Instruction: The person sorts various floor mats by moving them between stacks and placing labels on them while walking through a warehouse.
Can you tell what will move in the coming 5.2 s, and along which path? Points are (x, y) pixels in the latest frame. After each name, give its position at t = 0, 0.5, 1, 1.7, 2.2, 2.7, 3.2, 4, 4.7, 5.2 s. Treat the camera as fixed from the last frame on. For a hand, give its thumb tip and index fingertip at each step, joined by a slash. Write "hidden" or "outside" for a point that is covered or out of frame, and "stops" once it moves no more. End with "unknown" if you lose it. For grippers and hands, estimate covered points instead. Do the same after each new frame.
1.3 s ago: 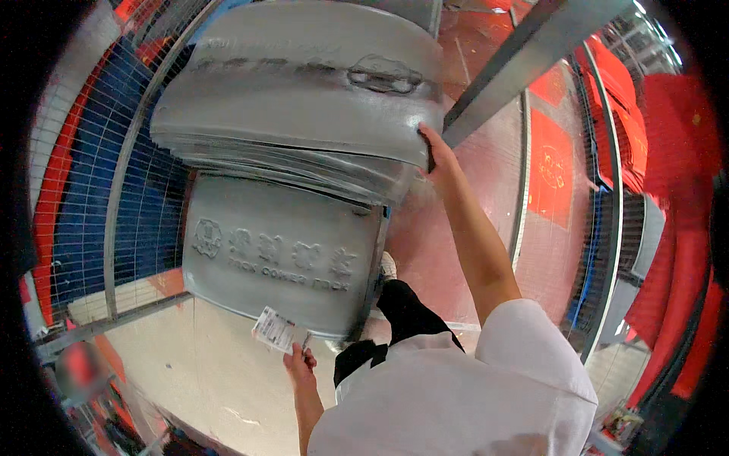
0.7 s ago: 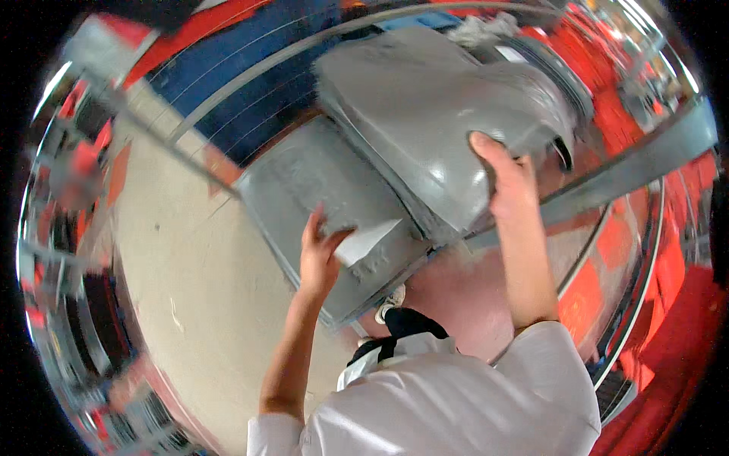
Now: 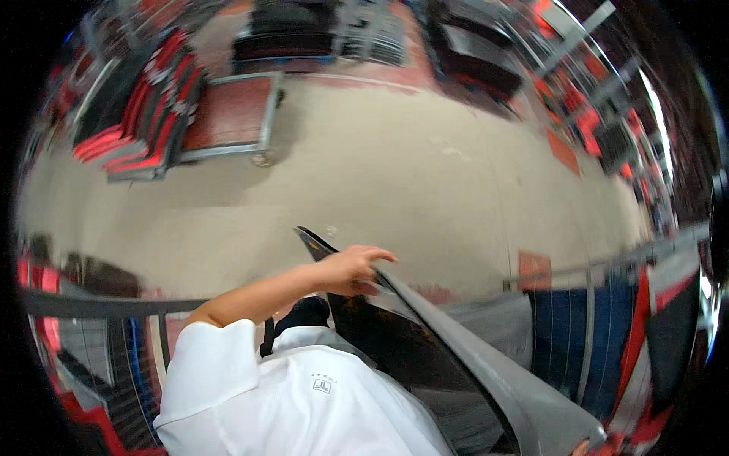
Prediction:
grey embossed floor mat: (456, 359) (273, 134) outside (115, 105) (117, 102) (118, 97) (118, 97) (118, 97) (118, 97) hidden
white paper shipping labels: (385, 296) (195, 196) hidden (82, 153) (84, 143) (112, 84) (132, 69) (144, 72) hidden hidden
left hand: (362, 285)/(364, 279) (192, 196)/(192, 188) unknown
right hand: (583, 353)/(584, 339) outside outside (144, 60)/(151, 63) (143, 58)/(152, 51) (119, 68)/(121, 70) (138, 58)/(139, 58) (150, 64)/(152, 66) (132, 85)/(133, 82) (63, 232)/(63, 234)

